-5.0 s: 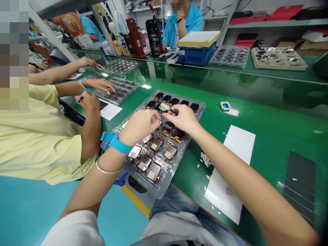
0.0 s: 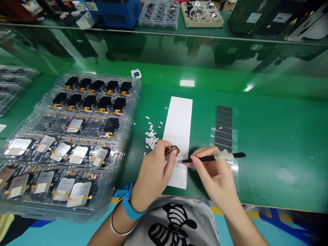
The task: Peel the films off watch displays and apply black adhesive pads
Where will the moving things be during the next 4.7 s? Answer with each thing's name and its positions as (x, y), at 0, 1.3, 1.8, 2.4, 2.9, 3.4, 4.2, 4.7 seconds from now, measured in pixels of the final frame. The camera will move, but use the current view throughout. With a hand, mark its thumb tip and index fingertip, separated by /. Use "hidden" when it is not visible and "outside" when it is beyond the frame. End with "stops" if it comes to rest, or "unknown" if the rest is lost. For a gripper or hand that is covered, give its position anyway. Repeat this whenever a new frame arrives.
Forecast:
black tweezers with tape-wrapped handle: (211, 158) (226, 168) (225, 166) (223, 162) (224, 162) (228, 162) (290, 171) (262, 162)
watch display with orange flex cable: (172, 151) (173, 155) (173, 155) (169, 156) (170, 157) (174, 156) (179, 157) (211, 171)
left hand: (173, 151)/(173, 153) (171, 149)/(174, 150) (172, 149)/(174, 152) (178, 151)/(167, 152) (169, 146)/(169, 155) (171, 149)/(172, 153) (175, 156)/(177, 156) (212, 174)/(217, 172)
right hand: (193, 158)/(196, 158) (203, 159)/(216, 162) (203, 158)/(215, 161) (207, 155)/(216, 158) (206, 156)/(214, 157) (210, 156)/(219, 158) (259, 156)/(271, 162) (235, 160)/(244, 159)

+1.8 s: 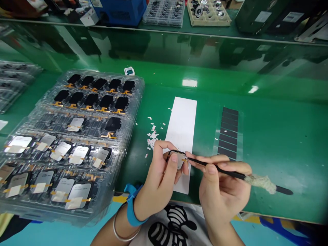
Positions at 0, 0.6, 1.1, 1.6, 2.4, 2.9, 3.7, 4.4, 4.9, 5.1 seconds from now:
black tweezers with tape-wrapped handle: (233, 174) (231, 169) (231, 169) (236, 170) (306, 183) (271, 170) (275, 170) (300, 190) (291, 182) (284, 190)
watch display with orange flex cable: (176, 159) (172, 160) (174, 161) (177, 160) (183, 161) (215, 176) (212, 174) (203, 166) (189, 161) (188, 161)
left hand: (175, 153)/(177, 155) (182, 155)/(170, 155) (172, 149)/(172, 158) (174, 153)/(175, 157) (179, 160)/(181, 160) (217, 179)/(222, 178) (217, 177)/(217, 176) (206, 168)/(215, 163) (199, 160)/(208, 161) (194, 160)/(205, 144)
right hand: (209, 163)/(222, 168) (212, 161)/(223, 164) (212, 161)/(221, 163) (216, 161)/(226, 164) (270, 164)/(283, 172) (241, 166)/(251, 165) (246, 163)/(255, 165) (250, 173)/(274, 182) (244, 168)/(270, 175) (230, 169)/(256, 180)

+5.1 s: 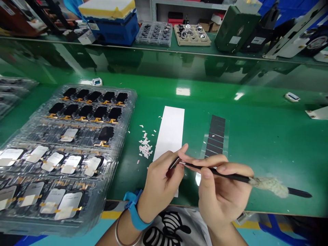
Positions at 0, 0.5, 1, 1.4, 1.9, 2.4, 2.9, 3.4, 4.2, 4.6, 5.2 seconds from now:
black tweezers with tape-wrapped handle: (239, 178) (230, 186) (228, 182) (227, 181) (226, 183) (227, 184) hidden hidden (235, 179) (214, 136) (184, 170)
watch display with orange flex cable: (175, 163) (175, 159) (176, 158) (176, 158) (176, 159) (175, 162) (174, 168) (75, 134) (85, 133) (89, 132) (89, 132)
watch display with orange flex cable: (106, 133) (106, 133) (106, 133) (106, 133) (106, 133) (106, 133) (106, 133) (106, 133) (107, 131) (113, 151) (160, 159)
left hand: (180, 163)/(189, 147) (178, 161)/(182, 137) (177, 162)/(181, 137) (176, 161)/(181, 137) (176, 161)/(182, 137) (177, 162)/(183, 139) (172, 175)/(180, 155) (74, 129)/(78, 128) (111, 133)/(106, 128) (116, 153)/(130, 129) (167, 154)/(168, 156)
right hand: (204, 166)/(220, 172) (196, 169)/(214, 175) (195, 168)/(212, 173) (194, 167)/(210, 171) (194, 169)/(207, 174) (193, 170)/(208, 175) unknown

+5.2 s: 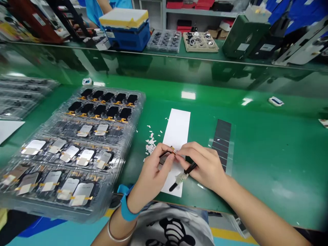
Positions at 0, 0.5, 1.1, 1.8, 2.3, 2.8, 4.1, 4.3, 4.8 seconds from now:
black tweezers with tape-wrapped handle: (189, 170) (187, 173) (195, 146) outside hidden hidden (214, 144) (229, 154) (230, 167)
watch display with orange flex cable: (166, 158) (166, 159) (178, 171) (148, 152) hidden hidden (171, 166) (186, 175) (192, 181)
left hand: (173, 154)/(174, 156) (175, 157)/(175, 161) (179, 173)/(182, 174) (154, 149)/(155, 148) unknown
right hand: (180, 155)/(177, 156) (185, 157)/(176, 155) (185, 146)/(180, 145) (298, 56)/(272, 75) unknown

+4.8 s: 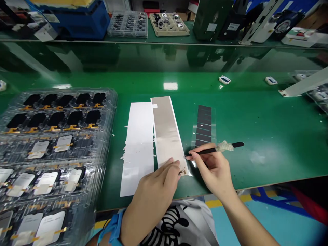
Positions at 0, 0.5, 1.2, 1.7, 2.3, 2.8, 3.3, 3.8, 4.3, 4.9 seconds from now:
black tweezers with tape-wrapped handle: (214, 150) (214, 149) (202, 163) (201, 165) (201, 173) (235, 148) (218, 154) (216, 160) (218, 156) (214, 158)
watch display with orange flex cable: (180, 173) (186, 177) (163, 170) (165, 169) (164, 165) (163, 160) (165, 162) (164, 165) stops
small beige tape patch: (181, 159) (181, 160) (161, 152) (163, 151) (170, 147) (188, 148) (172, 158) (167, 165) (173, 159) (167, 165)
left hand: (177, 177)/(181, 173) (182, 180)/(183, 181) (170, 166)/(166, 167) (170, 165)/(167, 165) (169, 162)/(167, 162) (168, 155)/(166, 156) (168, 158)/(166, 156) (164, 159)/(165, 160) (167, 159)/(163, 160) (161, 159)/(164, 159)
right hand: (193, 154)/(194, 153) (195, 154)/(198, 155) (175, 165)/(173, 167) (175, 162)/(173, 168) (173, 160)/(171, 164) (213, 145)/(219, 146) (194, 151)/(204, 152) (189, 156)/(201, 158) (194, 154)/(206, 152) (186, 157)/(198, 157)

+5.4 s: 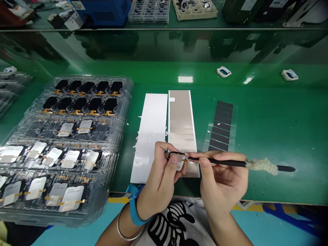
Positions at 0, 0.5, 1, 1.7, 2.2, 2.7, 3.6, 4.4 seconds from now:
black tweezers with tape-wrapped handle: (238, 163) (291, 165) (267, 153) (257, 153) (314, 171) (294, 198) (271, 190) (271, 193)
watch display with orange flex cable: (176, 161) (174, 162) (213, 172) (213, 172) (205, 170) (191, 161) (192, 155) (192, 156)
left hand: (174, 153)/(177, 156) (183, 155)/(175, 158) (216, 176)/(216, 173) (213, 176)/(216, 176) (215, 170)/(220, 164) (195, 161)/(205, 147) (193, 161)/(201, 137) (194, 160)/(202, 138)
right hand: (200, 156)/(217, 159) (243, 151)/(259, 154) (236, 154)/(241, 152) (231, 154)/(236, 154) (258, 161)/(273, 165) (223, 170)/(247, 179) (212, 166)/(234, 172) (212, 168)/(233, 173)

